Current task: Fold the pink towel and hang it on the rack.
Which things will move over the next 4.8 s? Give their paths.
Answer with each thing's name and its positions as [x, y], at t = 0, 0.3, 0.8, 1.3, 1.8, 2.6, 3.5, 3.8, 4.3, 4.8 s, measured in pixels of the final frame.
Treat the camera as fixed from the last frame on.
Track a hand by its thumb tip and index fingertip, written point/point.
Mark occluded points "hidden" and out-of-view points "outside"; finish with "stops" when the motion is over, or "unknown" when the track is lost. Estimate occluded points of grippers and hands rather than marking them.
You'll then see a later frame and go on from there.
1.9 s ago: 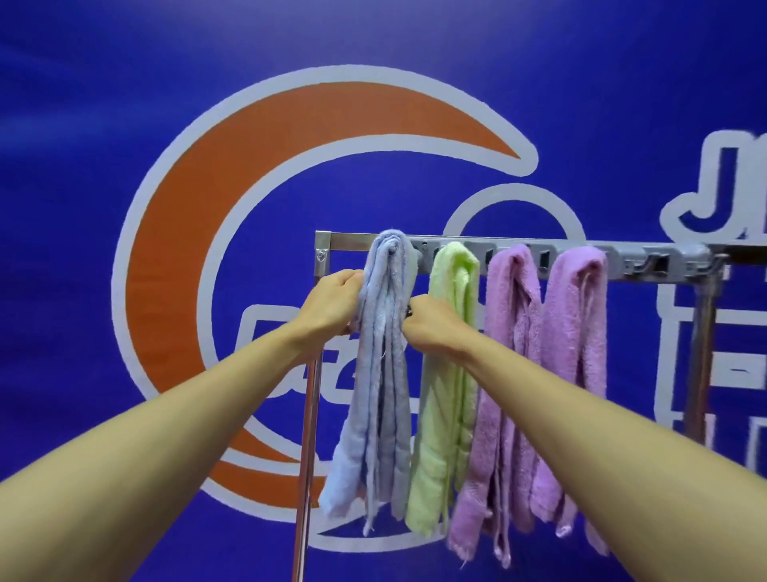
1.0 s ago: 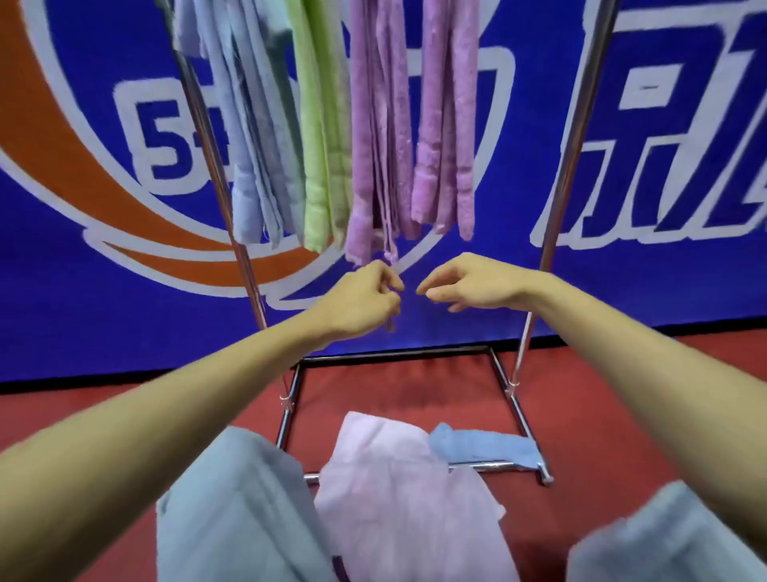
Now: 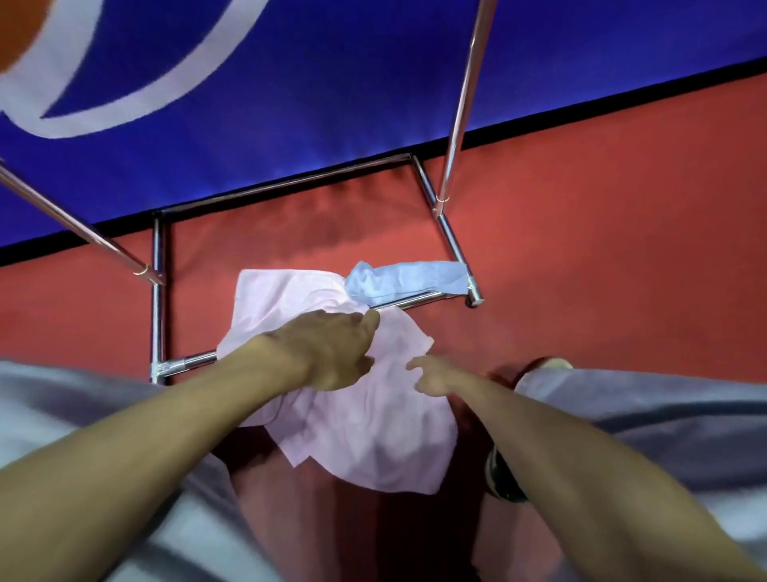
long pink towel: [366, 402] [365, 407] [327, 390] [56, 487] [123, 382] [114, 341] [121, 321] [81, 346] [100, 310] [109, 328]
left hand: [377, 352]/[372, 322] [386, 345]/[382, 313] [354, 321]/[348, 289] [226, 278]/[240, 199] [254, 219]/[213, 226] [189, 207]/[174, 221] [118, 147]/[106, 198] [110, 151]/[96, 199] [97, 118]/[104, 181] [182, 159]/[204, 196]
right hand: [419, 380]/[408, 364] [421, 416]/[418, 395] [396, 360]/[385, 351] [263, 243]/[234, 222] [298, 181]/[286, 145] [348, 43]/[326, 55] [293, 137]/[374, 146] [312, 197]/[381, 186] [267, 112]/[315, 157] [236, 142]/[244, 143]

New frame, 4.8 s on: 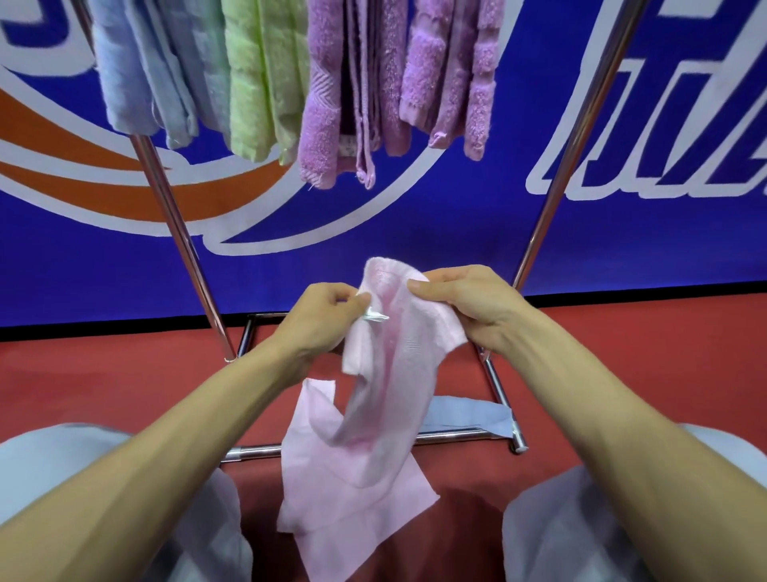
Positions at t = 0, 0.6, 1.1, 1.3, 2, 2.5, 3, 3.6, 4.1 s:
long pink towel: [389, 378] [379, 400] [379, 402] [389, 408] [372, 396] [366, 376] [346, 224] [440, 15] [379, 88]
left hand: [369, 295]/[371, 318] [368, 298]/[381, 311] [358, 310]/[389, 307] [363, 315]/[357, 290] [375, 282]/[369, 295] [379, 250]/[364, 256] outside unknown
right hand: [408, 292]/[405, 292] [382, 303]/[377, 297] [414, 310]/[385, 293] [437, 308]/[393, 292] [396, 306]/[399, 292] [422, 260]/[428, 272] outside unknown

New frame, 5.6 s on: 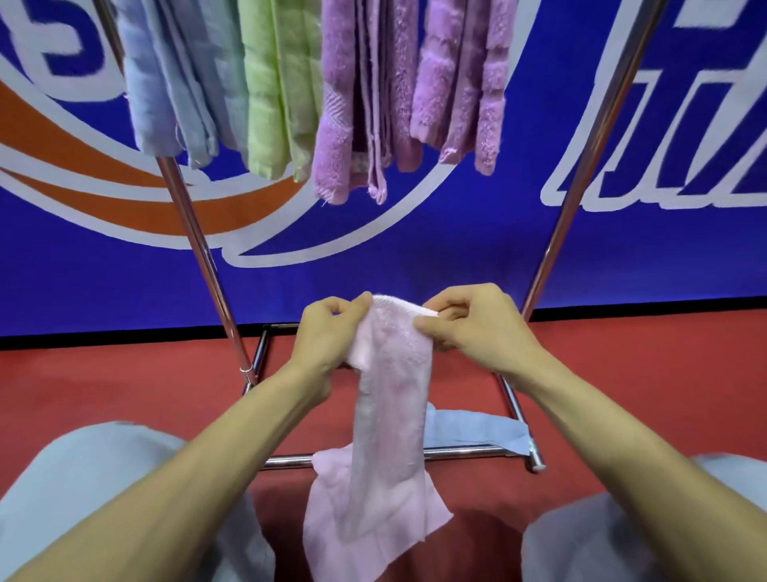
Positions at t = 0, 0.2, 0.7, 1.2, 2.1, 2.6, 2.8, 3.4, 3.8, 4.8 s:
long pink towel: [391, 414] [393, 416] [393, 423] [409, 409] [419, 360] [449, 241] [481, 180] [495, 141] [558, 124] outside
left hand: [370, 293]/[360, 320] [376, 296]/[374, 319] [379, 306]/[391, 320] [390, 290]/[400, 286] [448, 183]/[439, 185] outside unknown
right hand: [417, 323]/[420, 321] [407, 327]/[410, 323] [385, 352]/[392, 341] [434, 297]/[420, 299] [450, 234]/[427, 255] [497, 53]/[453, 81] [505, 37]/[461, 69] [516, 51]/[467, 130] outside outside

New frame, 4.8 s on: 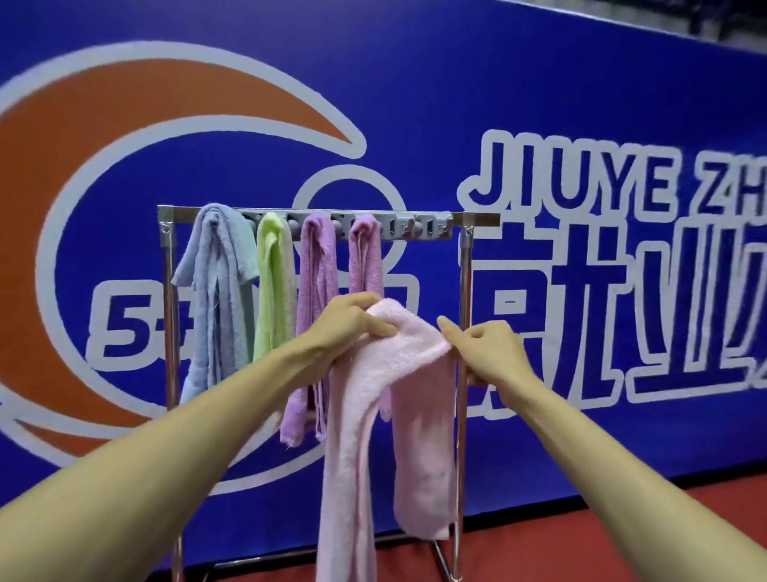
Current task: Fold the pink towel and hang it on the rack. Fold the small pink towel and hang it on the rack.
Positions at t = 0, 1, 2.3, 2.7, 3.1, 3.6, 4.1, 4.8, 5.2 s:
long pink towel: [383, 384] [422, 357] [413, 304] [408, 325] [412, 325] [404, 385] stops
left hand: [392, 336]/[396, 326] [416, 331]/[415, 344] [397, 255]/[403, 260] [405, 261]/[395, 263] [397, 277]/[402, 282] [365, 432]/[371, 424] outside outside outside
right hand: [438, 321]/[454, 362] [435, 269]/[425, 294] [423, 257]/[416, 259] [410, 254]/[413, 271] [416, 296]/[412, 300] [423, 415]/[421, 417] outside outside outside

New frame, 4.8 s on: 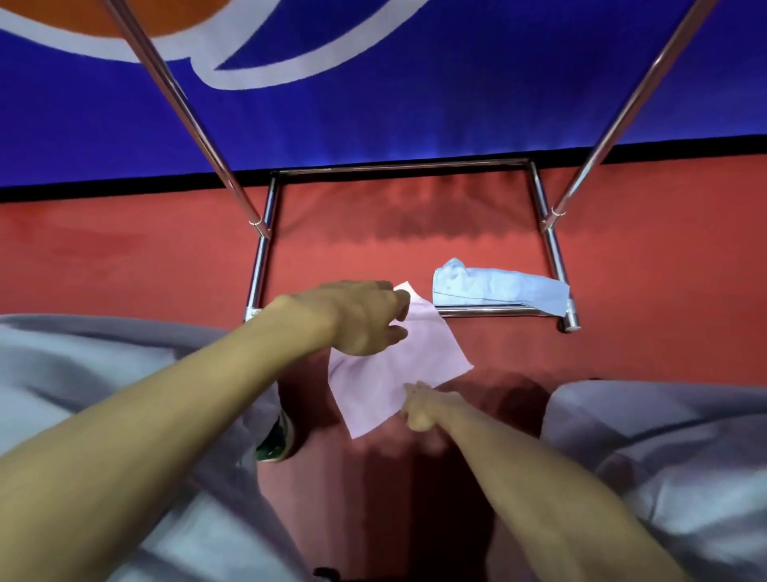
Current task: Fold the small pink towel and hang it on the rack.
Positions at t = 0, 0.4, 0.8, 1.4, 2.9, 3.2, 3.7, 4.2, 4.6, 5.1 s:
small pink towel: [393, 364] [395, 360] [406, 319] [524, 264] [451, 225] [436, 242] [492, 254] [427, 245] [462, 243] [451, 237]
left hand: [409, 326]/[403, 311] [420, 313]/[415, 295] [397, 256]/[386, 240] [494, 162]/[473, 144] [419, 135]/[448, 155] [410, 138]/[446, 151] [447, 189]/[450, 161] [447, 117]/[432, 145] [436, 114]/[428, 142] [439, 119]/[419, 138]
right hand: [416, 418]/[405, 403] [401, 401]/[397, 391] [421, 284]/[417, 275] [487, 100]/[498, 91] [448, 132]/[449, 139] [443, 166]/[432, 153] [493, 140]/[469, 151] [502, 148]/[505, 158] [503, 124]/[499, 145] [457, 135]/[462, 168]

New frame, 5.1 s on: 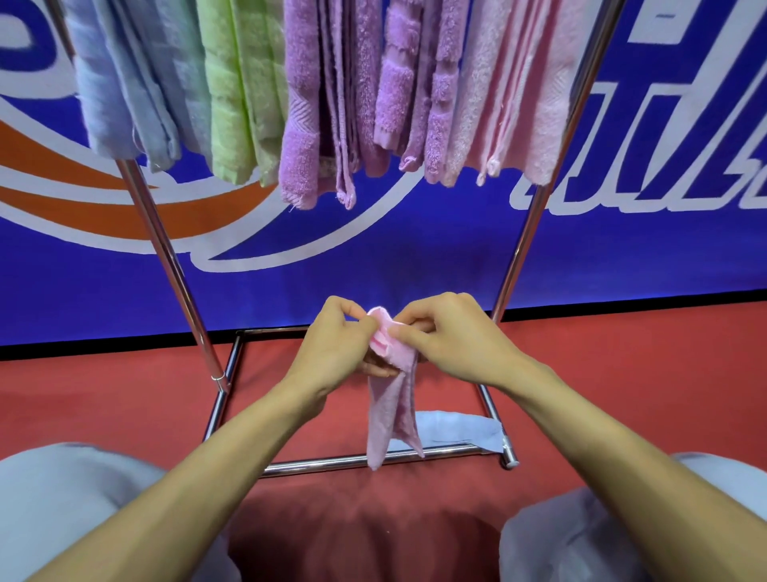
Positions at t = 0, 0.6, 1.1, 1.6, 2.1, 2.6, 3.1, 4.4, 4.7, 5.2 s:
small pink towel: [392, 384] [410, 377] [430, 361] [422, 281] outside hidden outside outside outside outside
left hand: [379, 313]/[368, 322] [407, 345]/[397, 334] [423, 338]/[418, 343] [459, 230]/[428, 247] [607, 64]/outside outside outside outside outside outside
right hand: [390, 322]/[395, 340] [425, 303]/[415, 313] [435, 271]/[431, 275] [463, 235]/[476, 215] outside outside outside outside outside outside

